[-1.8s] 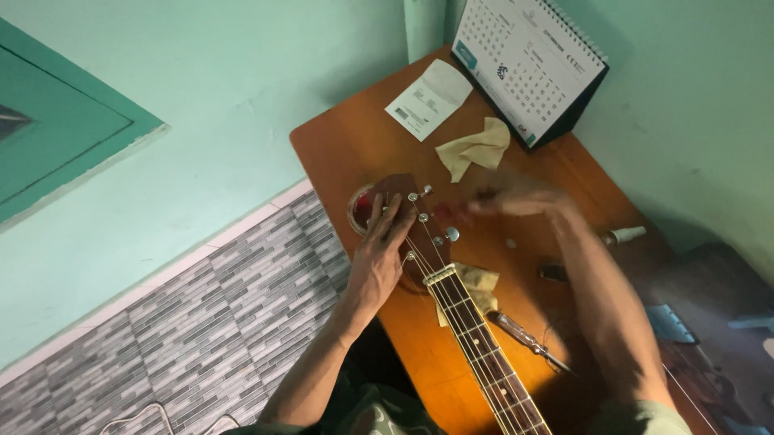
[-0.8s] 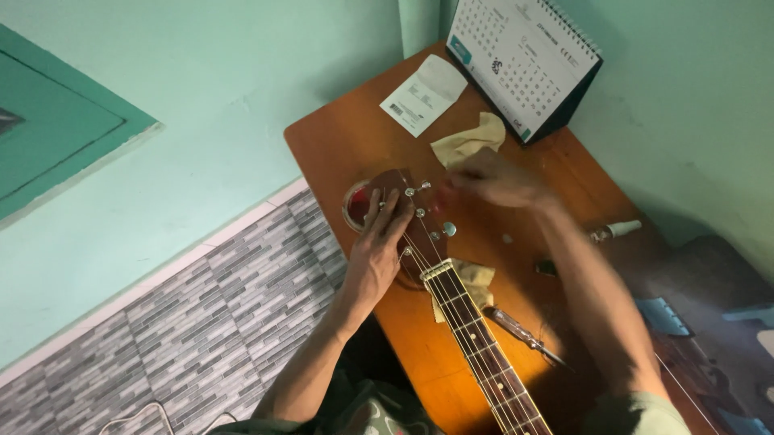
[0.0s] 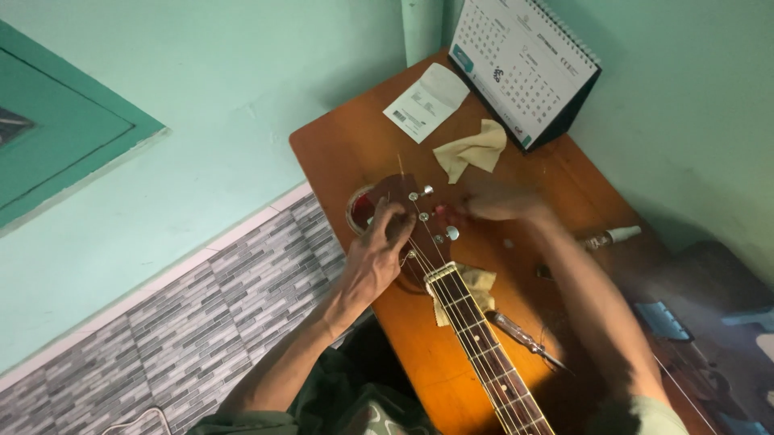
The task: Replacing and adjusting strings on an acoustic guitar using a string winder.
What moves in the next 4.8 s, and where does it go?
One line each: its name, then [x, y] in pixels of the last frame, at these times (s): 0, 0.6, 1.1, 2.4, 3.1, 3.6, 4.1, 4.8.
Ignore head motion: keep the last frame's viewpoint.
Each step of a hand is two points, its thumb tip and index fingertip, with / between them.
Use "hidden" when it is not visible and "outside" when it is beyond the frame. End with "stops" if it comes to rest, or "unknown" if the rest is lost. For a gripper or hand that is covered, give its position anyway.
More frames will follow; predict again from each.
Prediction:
red plastic string winder: [449, 214] [448, 214] [441, 199] [443, 199] [443, 199] [444, 201] [451, 217] [453, 218]
left hand: [393, 238]/[411, 225] [394, 237]/[410, 227] [391, 238]/[413, 223] [402, 238]/[417, 221] [425, 246]/[420, 219] stops
right hand: [473, 208]/[465, 210] [467, 217]/[474, 232] [451, 179]/[443, 188] [453, 180]/[462, 202] [450, 187]/[451, 200] [456, 184]/[448, 192] [467, 219]/[468, 229] [459, 216]/[471, 222]

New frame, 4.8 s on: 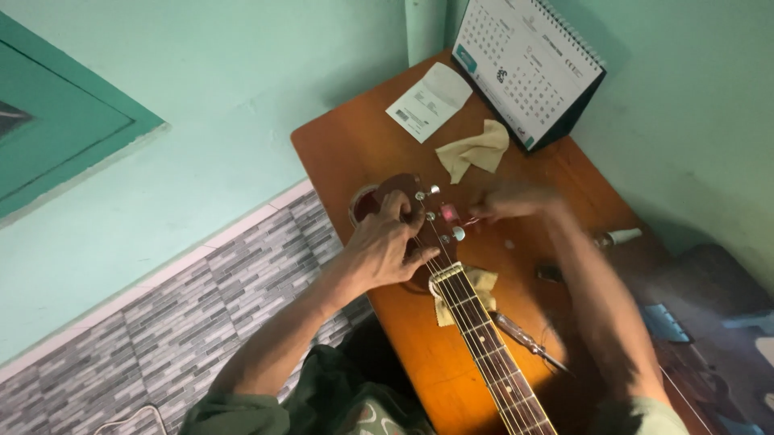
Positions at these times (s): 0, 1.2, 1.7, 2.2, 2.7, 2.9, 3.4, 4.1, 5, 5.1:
red plastic string winder: [457, 217] [451, 210] [456, 218] [450, 202] [461, 218] [451, 203] [460, 221] [464, 215] [451, 202] [457, 209]
left hand: [432, 250]/[420, 219] [432, 253]/[420, 221] [432, 252]/[422, 222] [436, 251]/[423, 222] [434, 250]/[422, 219] [434, 250]/[423, 220] [435, 251]/[422, 220] [433, 258]/[424, 234] stops
right hand: [463, 216]/[475, 222] [468, 196]/[471, 197] [490, 215]/[480, 220] [453, 177]/[454, 190] [469, 211]/[474, 220] [461, 199]/[454, 194] [468, 220]/[474, 223] [479, 210]/[475, 213] [468, 192]/[467, 202] [472, 205]/[474, 218]

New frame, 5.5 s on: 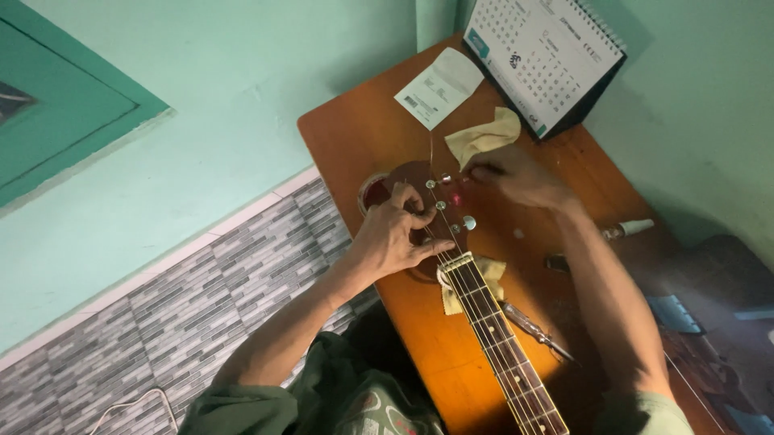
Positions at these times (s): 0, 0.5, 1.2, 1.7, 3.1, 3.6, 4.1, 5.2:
red plastic string winder: [458, 190] [472, 212] [467, 203] [462, 190] [466, 206] [466, 206] [458, 189] [464, 202]
right hand: [471, 174]/[464, 179] [479, 210]/[477, 215] [491, 200]/[488, 204] [473, 177]/[466, 178] [479, 205]/[478, 209] [477, 201]/[492, 217] [467, 173]/[460, 171] [477, 199]/[485, 213]

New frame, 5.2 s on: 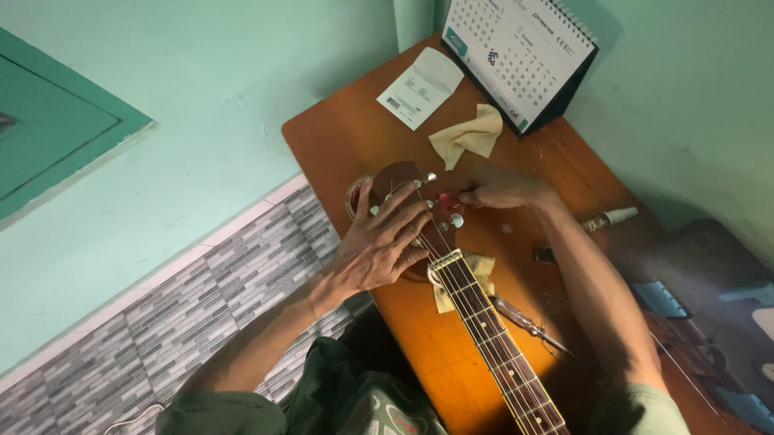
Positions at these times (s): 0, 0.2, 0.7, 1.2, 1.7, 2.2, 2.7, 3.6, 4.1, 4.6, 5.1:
left hand: [430, 254]/[427, 220] [431, 259]/[428, 220] [413, 264]/[418, 232] [413, 268]/[415, 236] [414, 268]/[433, 223] [415, 250]/[437, 223] [416, 249]/[434, 230] [420, 254]/[431, 239] [430, 254]/[437, 247] [419, 224]/[427, 225] [424, 226]/[429, 226]
right hand: [463, 198]/[472, 210] [442, 197]/[451, 217] [456, 183]/[458, 196] [462, 172]/[450, 176] [462, 177]/[451, 179] [455, 170]/[441, 176] [455, 167]/[446, 178] [456, 168]/[450, 184] [456, 168]/[450, 184] [456, 169]/[457, 185] [466, 179]/[461, 188]

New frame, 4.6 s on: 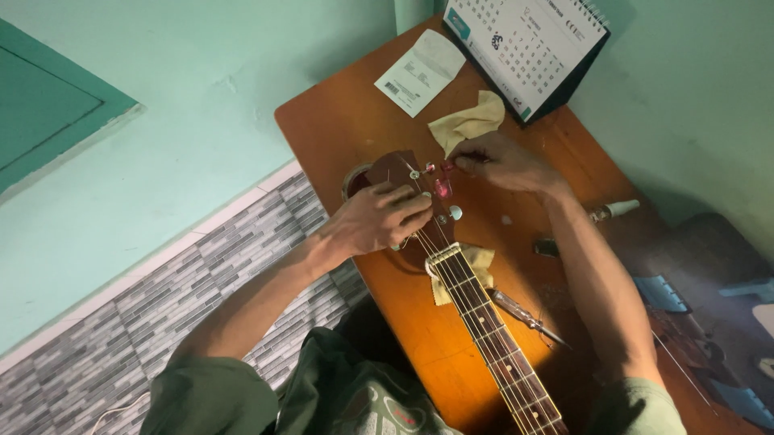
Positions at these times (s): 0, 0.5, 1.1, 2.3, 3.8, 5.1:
red plastic string winder: [441, 181] [446, 186] [439, 181] [442, 182] [479, 195] [479, 195]
left hand: [415, 216]/[423, 217] [420, 217]/[425, 218] [422, 220]/[424, 218] [420, 216]/[425, 216] [445, 219]/[433, 222] [435, 215]/[423, 213]
right hand: [455, 159]/[455, 175] [465, 169]/[459, 179] [449, 156]/[463, 177] [458, 171]/[461, 179] outside outside

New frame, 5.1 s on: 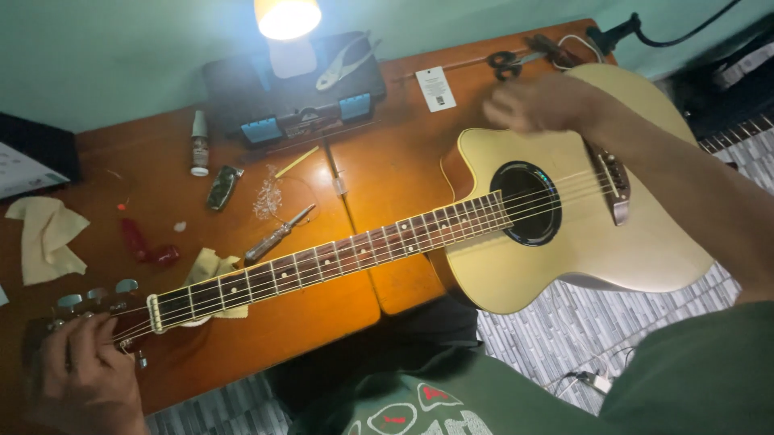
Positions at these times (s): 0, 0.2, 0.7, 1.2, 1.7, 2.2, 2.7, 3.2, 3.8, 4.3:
left hand: [101, 308]/[104, 319] [107, 305]/[102, 319] [97, 309]/[106, 321] [83, 331]/[86, 332] [116, 310]/[122, 307] [154, 318]/[131, 307] [165, 290]/[152, 281] [177, 301]/[150, 299] [160, 327]/[136, 297] [186, 329]/[118, 314]
right hand: [511, 100]/[502, 110] [482, 135]/[479, 128] [537, 194]/[532, 193] [349, 261]/[359, 270] [170, 322]/[164, 331] [183, 319]/[164, 303] [201, 321]/[202, 272] [192, 322]/[193, 278] [184, 333]/[161, 296] [207, 335]/[163, 309]

